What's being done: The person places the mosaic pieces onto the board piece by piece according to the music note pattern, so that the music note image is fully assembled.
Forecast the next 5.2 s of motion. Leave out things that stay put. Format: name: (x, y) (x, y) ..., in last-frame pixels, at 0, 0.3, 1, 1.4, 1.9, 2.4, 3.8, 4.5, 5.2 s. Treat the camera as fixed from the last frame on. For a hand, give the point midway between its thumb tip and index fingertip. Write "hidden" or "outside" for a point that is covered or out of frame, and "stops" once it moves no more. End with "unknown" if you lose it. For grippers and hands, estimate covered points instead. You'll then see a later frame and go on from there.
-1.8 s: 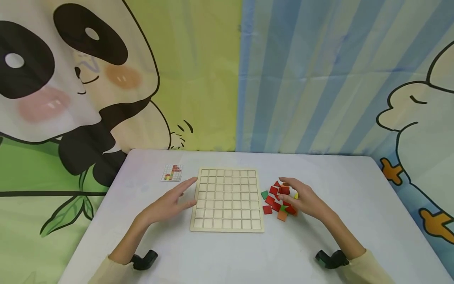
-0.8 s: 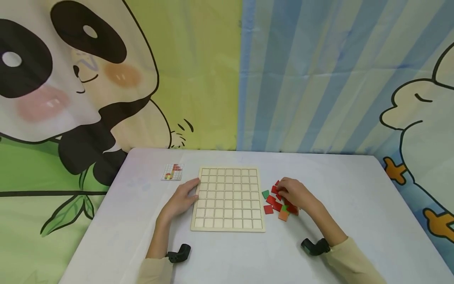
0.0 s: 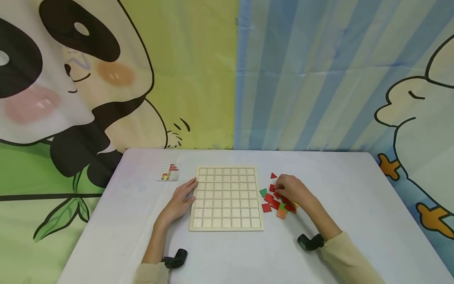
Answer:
red square tile: (272, 188) (272, 188) (264, 174) (224, 171) stops
red square tile: (269, 198) (269, 198) (269, 198) (269, 198) (269, 198) (269, 198) (269, 198) (270, 199) (264, 190)
right hand: (273, 193) (273, 195) (261, 178) (222, 174) (225, 175) (225, 177) (269, 206) (271, 210) (262, 195)

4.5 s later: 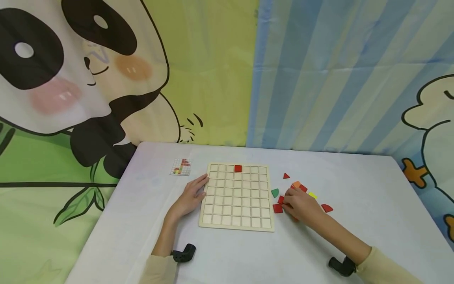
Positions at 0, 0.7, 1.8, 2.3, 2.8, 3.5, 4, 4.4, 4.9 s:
red square tile: (282, 200) (276, 191) (236, 175) stops
red square tile: (277, 208) (277, 208) (277, 208) (277, 208) (277, 208) (278, 210) (244, 191) (237, 184) (237, 183)
right hand: (283, 211) (274, 196) (237, 179) (237, 181) (272, 197) (276, 214) (242, 195) (237, 188) (237, 187)

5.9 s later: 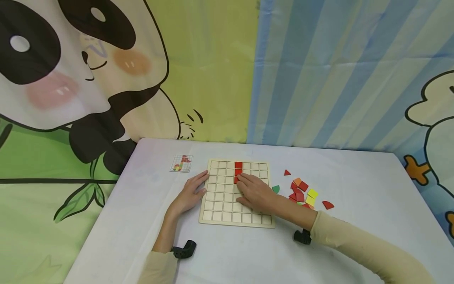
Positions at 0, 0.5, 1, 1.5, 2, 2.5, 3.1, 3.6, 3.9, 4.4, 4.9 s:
red triangle tile: (287, 173) (287, 173) (287, 173) (287, 173) (286, 172) (286, 171) (279, 168) (245, 166) stops
right hand: (236, 194) (262, 211) (289, 212) (308, 193) (284, 178) (283, 175) (274, 173) (242, 168) stops

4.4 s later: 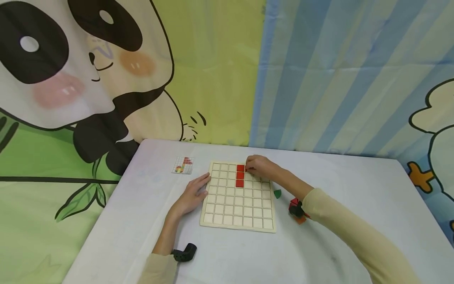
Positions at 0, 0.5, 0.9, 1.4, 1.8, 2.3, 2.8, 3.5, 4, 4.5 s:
red square tile: (294, 207) (294, 207) (294, 207) (294, 207) (294, 207) (288, 198) (286, 196) (285, 193) (260, 182) (250, 179)
right hand: (245, 172) (244, 172) (262, 173) (299, 205) (300, 213) (293, 204) (287, 198) (285, 197) (260, 187) (247, 182)

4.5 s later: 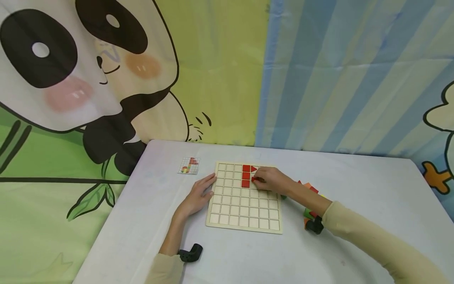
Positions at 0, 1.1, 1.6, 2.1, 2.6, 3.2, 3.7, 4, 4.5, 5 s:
right hand: (253, 182) (253, 178) (253, 180) (253, 179) (275, 175) (302, 190) (291, 191) stops

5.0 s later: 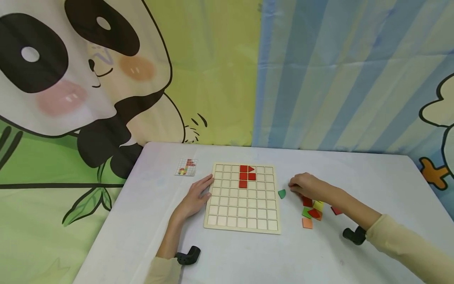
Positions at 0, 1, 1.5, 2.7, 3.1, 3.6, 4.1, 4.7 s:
red triangle tile: (292, 185) (270, 176) (260, 176) stops
red square tile: (307, 202) (307, 202) (307, 202) (307, 202) (307, 202) (307, 202) (307, 202) (270, 195)
right hand: (289, 192) (266, 180) (258, 179) (270, 180) (306, 193) (308, 207) (307, 211) (269, 199)

